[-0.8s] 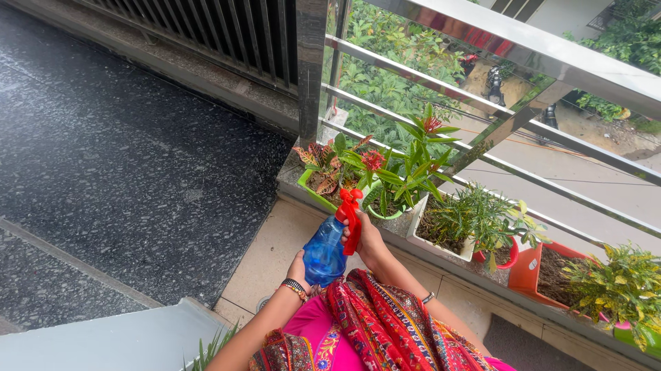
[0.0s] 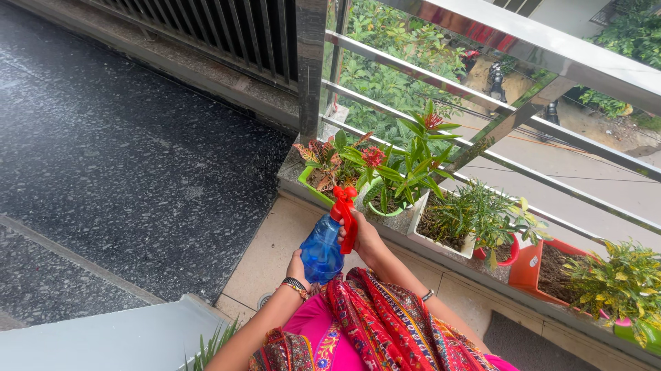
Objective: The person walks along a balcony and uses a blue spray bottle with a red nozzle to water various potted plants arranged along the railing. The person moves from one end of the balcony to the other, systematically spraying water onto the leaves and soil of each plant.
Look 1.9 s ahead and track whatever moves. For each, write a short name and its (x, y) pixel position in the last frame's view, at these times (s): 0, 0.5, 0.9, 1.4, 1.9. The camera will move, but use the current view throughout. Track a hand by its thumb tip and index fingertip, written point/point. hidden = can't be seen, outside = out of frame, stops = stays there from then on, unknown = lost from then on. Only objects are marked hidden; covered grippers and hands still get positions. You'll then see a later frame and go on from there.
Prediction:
right hand: (354, 210)/(343, 223) (361, 213)/(349, 226) (370, 216)/(357, 228) (360, 221)/(348, 236) (368, 223)/(352, 233)

